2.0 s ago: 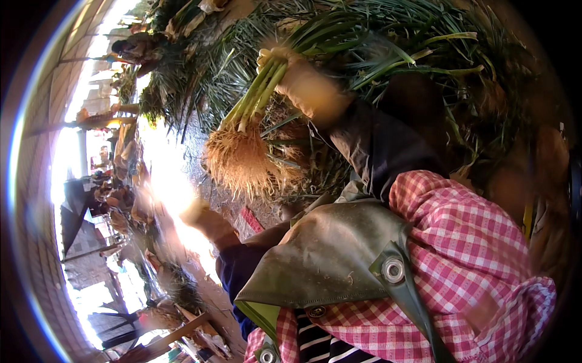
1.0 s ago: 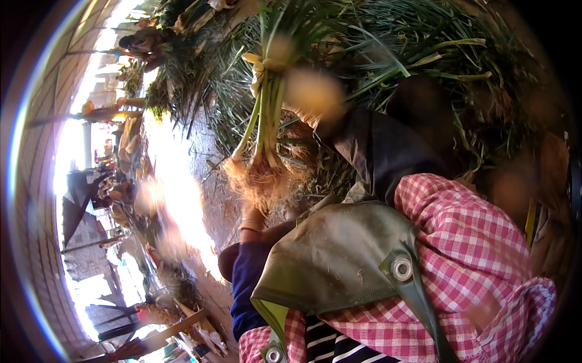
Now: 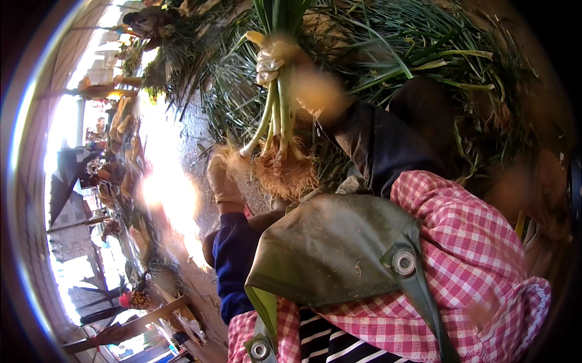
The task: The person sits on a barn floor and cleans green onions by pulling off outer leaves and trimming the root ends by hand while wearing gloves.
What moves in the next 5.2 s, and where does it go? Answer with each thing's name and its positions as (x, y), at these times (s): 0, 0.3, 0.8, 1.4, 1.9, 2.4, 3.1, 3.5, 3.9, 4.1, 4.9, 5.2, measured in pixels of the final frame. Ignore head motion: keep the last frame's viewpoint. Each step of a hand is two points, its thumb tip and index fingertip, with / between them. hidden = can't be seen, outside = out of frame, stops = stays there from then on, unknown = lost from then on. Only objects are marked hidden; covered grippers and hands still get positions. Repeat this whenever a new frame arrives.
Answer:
trimmed bunch of green onions: (279, 86) (282, 80) (265, 80) (205, 138) (190, 299) (253, 279) (236, 272) hidden hidden hidden hidden hidden
handful of loose onion leaves: hidden hidden hidden hidden hidden hidden hidden hidden (361, 152) (361, 147) (476, 40) (456, 50)
left hand: (233, 153)/(237, 148) (225, 147)/(219, 137) (249, 142)/(238, 139) (160, 213)/(154, 211) (217, 322)/(214, 325) (276, 266)/(282, 263) (250, 235)/(248, 234) (262, 179)/(260, 176) (296, 190)/(284, 180) (311, 198)/(304, 186) (284, 201)/(282, 199) (264, 191)/(262, 191)
right hand: (277, 42)/(269, 47) (274, 54)/(261, 59) (265, 65)/(244, 66) (298, 44)/(294, 38) (332, 45)/(315, 50) (306, 95)/(302, 102) (296, 131)/(298, 129) (435, 99)/(435, 95) (345, 146)/(340, 121) (364, 169)/(346, 150) (492, 42)/(490, 32) (453, 90)/(464, 61)

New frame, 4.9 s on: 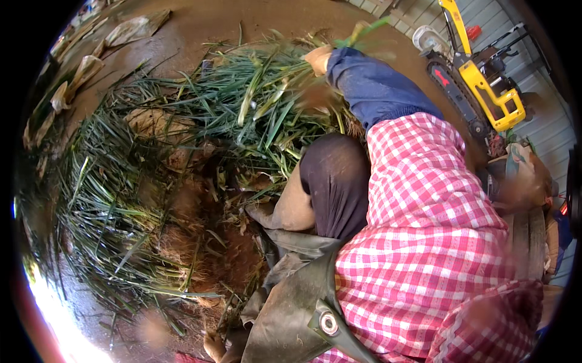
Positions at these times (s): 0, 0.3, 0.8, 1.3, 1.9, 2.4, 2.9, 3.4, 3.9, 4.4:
clump of muddy-rooted green onions: hidden hidden hidden (158, 296) (158, 296) (158, 296) (158, 280) (122, 271) (142, 277) (142, 277)
handful of loose onion leaves: (296, 77) (279, 99) hidden hidden hidden hidden hidden hidden hidden hidden
handful of yellowed leaf scraps: hidden hidden hidden (245, 302) (234, 240) (224, 136) hidden hidden hidden hidden
left hand: (215, 335)/(212, 334) (194, 340)/(192, 341) outside (204, 317)/(198, 322) (247, 261)/(238, 260) (186, 171)/(172, 163) (170, 284)/(172, 288) (129, 283)/(131, 272) (153, 219)/(154, 216) (151, 253)/(155, 253)
right hand: (313, 71)/(309, 62) (290, 139)/(290, 105) (292, 99)/(294, 97) (218, 119)/(224, 114) (253, 215)/(253, 209) (224, 214)/(223, 216) (179, 284)/(177, 279) (123, 280)/(121, 270) (174, 195)/(182, 183) (149, 198)/(145, 182)

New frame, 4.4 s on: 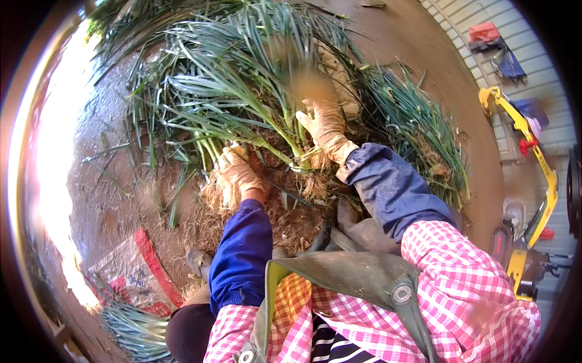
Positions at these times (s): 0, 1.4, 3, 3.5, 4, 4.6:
few broken green leaves: hidden (144, 155) (136, 184) (141, 201) (54, 96) (483, 107)
left hand: (231, 147)/(231, 150) (162, 165)/(163, 175) (155, 195)/(145, 199) (138, 191)/(138, 194) unknown
right hand: (298, 114)/(306, 102) (267, 126)/(261, 126) (346, 176)/(346, 172) (360, 183)/(361, 179) (373, 172)/(370, 167) (381, 175)/(377, 167)

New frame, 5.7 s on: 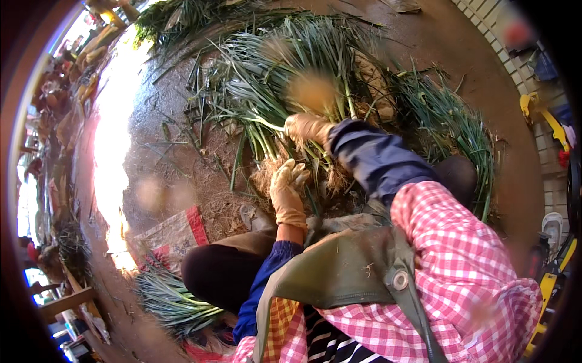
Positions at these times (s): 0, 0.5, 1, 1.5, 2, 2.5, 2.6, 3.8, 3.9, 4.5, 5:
small bunch of leafy green onions: (314, 150) (314, 150) (314, 150) (331, 137) (305, 151) (284, 165) (279, 171) (286, 162) (290, 161) (292, 160) (279, 155)
long thin green onion stalk: (264, 123) (429, 64) hidden hidden hidden hidden hidden hidden hidden hidden hidden
peeled outer onion leaf: hidden hidden hidden hidden hidden hidden hidden (304, 142) (304, 151) (442, 120) hidden
left hand: (284, 169)/(291, 163) (312, 163)/(317, 160) (299, 171)/(305, 168) (332, 157)/(336, 156) (318, 156)/(330, 157) (302, 168)/(304, 166) (304, 171)/(306, 169) (308, 171)/(309, 166) (304, 170)/(308, 166) (301, 164)/(309, 158) (291, 166)/(309, 163)
right hand: (287, 128)/(287, 132) (523, 127)/(511, 116) (433, 110)/(430, 114) (356, 138)/(353, 145) (325, 171)/(322, 170) (328, 136)/(323, 138) (301, 145)/(302, 147) (301, 162)/(308, 152) (300, 169)/(306, 163) (458, 138)/(457, 131) (317, 166)/(311, 165)

